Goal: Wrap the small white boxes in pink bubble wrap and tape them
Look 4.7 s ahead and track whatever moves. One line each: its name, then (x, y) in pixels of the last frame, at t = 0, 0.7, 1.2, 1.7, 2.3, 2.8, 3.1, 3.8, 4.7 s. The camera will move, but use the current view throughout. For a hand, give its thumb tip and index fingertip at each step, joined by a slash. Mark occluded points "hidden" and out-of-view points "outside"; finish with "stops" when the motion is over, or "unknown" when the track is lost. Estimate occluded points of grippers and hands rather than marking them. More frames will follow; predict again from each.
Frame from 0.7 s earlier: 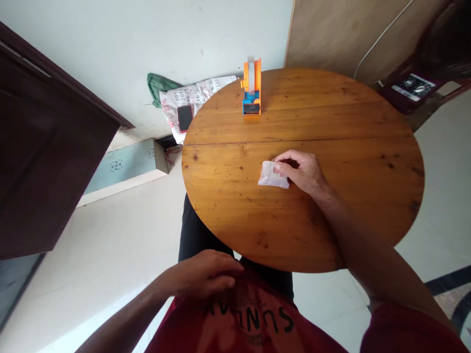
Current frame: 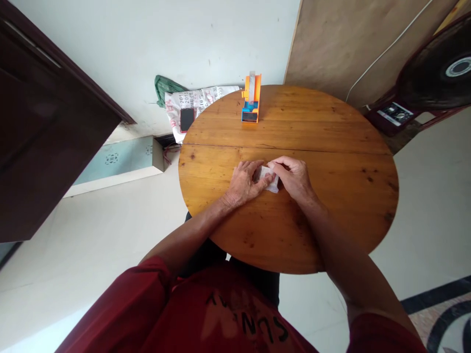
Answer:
pink bubble wrap sheet: (269, 178) (278, 178) (277, 185) (272, 185) (269, 190) (274, 180) (282, 174) (281, 174) (285, 174)
small white box with red logo: hidden hidden hidden (269, 204) (270, 201) (269, 197) (272, 189) (271, 183) (271, 183)
left hand: (273, 177)/(265, 165) (278, 202)/(273, 158) (273, 183)/(277, 183) (270, 179)/(272, 176) (275, 184)/(273, 163) (260, 169)/(258, 155) (259, 168)/(256, 165) (258, 173)/(254, 176) (291, 167)/(276, 172)
right hand: (271, 164)/(270, 170) (297, 149)/(294, 155) (304, 145)/(302, 151) (317, 143)/(311, 145) (280, 164)/(279, 169) (293, 155)/(293, 164) (302, 151)/(301, 158) stops

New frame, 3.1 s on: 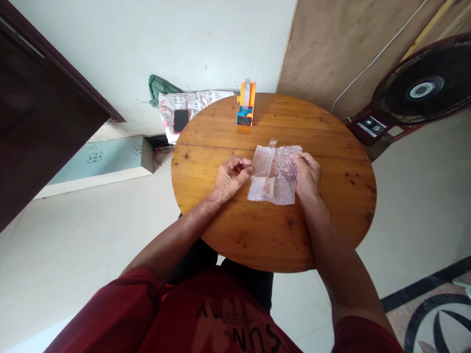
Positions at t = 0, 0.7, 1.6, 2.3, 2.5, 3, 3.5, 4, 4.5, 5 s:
pink bubble wrap sheet: (274, 175) (273, 175) (278, 175) (267, 167) (264, 169) (265, 169) (262, 170) (258, 176) (263, 179) (259, 186)
left hand: (254, 168)/(251, 166) (253, 173)/(249, 176) (284, 168)/(269, 173) (243, 159)/(247, 154) (243, 159)/(244, 154) (253, 170)/(255, 156) (250, 176)/(261, 163) (258, 204)/(258, 206) (264, 223)/(268, 223) (275, 216)/(279, 213)
right hand: (293, 154)/(292, 161) (294, 153)/(293, 159) (293, 153)/(292, 159) (295, 156)/(295, 152) (298, 158)/(302, 148) (284, 170)/(279, 159) (285, 165)/(284, 155) (287, 171)/(287, 157) (292, 169)/(295, 156) (292, 173)/(286, 176)

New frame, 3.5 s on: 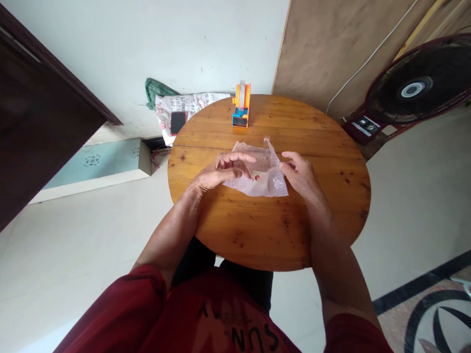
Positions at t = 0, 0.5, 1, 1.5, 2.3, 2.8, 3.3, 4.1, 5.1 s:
pink bubble wrap sheet: (258, 170) (253, 175) (259, 178) (255, 186) (251, 184) (251, 182) (249, 181) (259, 183) (256, 181)
small white box with red logo: (258, 179) (258, 179) (258, 179) (258, 179) (264, 177) (292, 181) (322, 186) stops
left hand: (244, 175)/(256, 162) (252, 202)/(253, 205) (259, 222)/(263, 222) (271, 215)/(275, 212) (268, 217)/(277, 209) (267, 217)/(272, 211) unknown
right hand: (280, 164)/(279, 155) (282, 171)/(283, 156) (287, 169)/(290, 156) (287, 172)/(282, 175) (267, 183)/(263, 171) unknown

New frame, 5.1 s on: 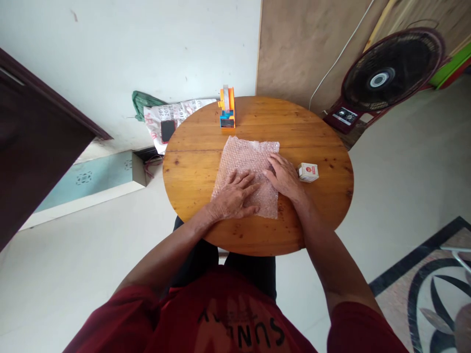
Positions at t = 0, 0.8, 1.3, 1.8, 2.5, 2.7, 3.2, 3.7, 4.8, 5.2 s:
small white box with red logo: (308, 173) (308, 173) (315, 164) (210, 179) (258, 170) (257, 174) (253, 176) stops
right hand: (265, 171)/(265, 158) (289, 170)/(287, 156) (302, 171)/(308, 154) (203, 179)/(208, 176) (255, 170)/(256, 164) (251, 181)/(251, 168) (256, 184)/(250, 172) (254, 185)/(252, 173) (253, 183)/(249, 168) (253, 183)/(249, 168)

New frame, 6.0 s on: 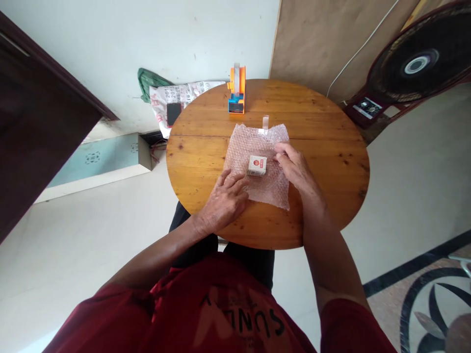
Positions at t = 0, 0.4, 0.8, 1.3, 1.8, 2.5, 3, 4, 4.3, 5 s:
pink bubble wrap sheet: (257, 166) (263, 154) (262, 152) (262, 152) (261, 153) (258, 151) (259, 151) (253, 148) (251, 151) (249, 151)
left hand: (243, 199)/(246, 199) (249, 162)/(250, 164) (248, 156)/(250, 159) (256, 161)/(251, 161) (258, 159)/(252, 160) (259, 159)/(251, 161) (256, 158)/(251, 159) (256, 157)/(251, 157) (247, 157)/(243, 153) (236, 163)/(227, 166)
right hand: (274, 153)/(270, 146) (282, 144)/(273, 148) (274, 160)/(272, 148) (275, 160)/(275, 164) (276, 158)/(277, 164) (274, 158)/(276, 164) (273, 160)/(277, 163) (256, 163)/(253, 165) (256, 164)/(251, 164) (257, 165)/(250, 162)

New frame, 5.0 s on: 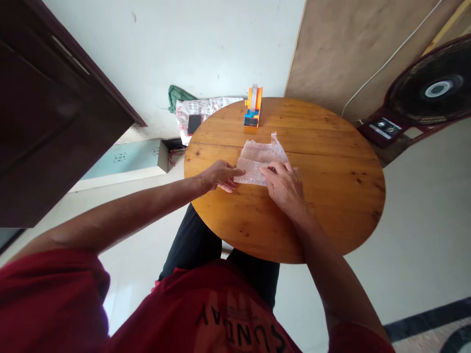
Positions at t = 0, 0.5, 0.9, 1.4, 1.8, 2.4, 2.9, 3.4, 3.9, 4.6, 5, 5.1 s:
pink bubble wrap sheet: (261, 162) (264, 161) (267, 160) (269, 159) (272, 158) (275, 164) (277, 164) (274, 161) (278, 163) (279, 163) (278, 161) (276, 159)
left hand: (248, 172)/(238, 174) (259, 174)/(253, 175) (262, 173)/(262, 171) (264, 175)/(268, 176) (268, 176)/(267, 178) (271, 184)/(273, 174) (268, 178)/(273, 173) stops
right hand: (268, 176)/(260, 173) (267, 176)/(260, 174) (267, 177)/(260, 175) (274, 177)/(268, 159) (282, 175)/(271, 159) (289, 170)/(297, 151) (292, 167)/(293, 166) (283, 167)/(282, 161) (288, 168)/(289, 170) (288, 175)/(295, 180) (281, 166)/(288, 169) (276, 163)/(283, 166)

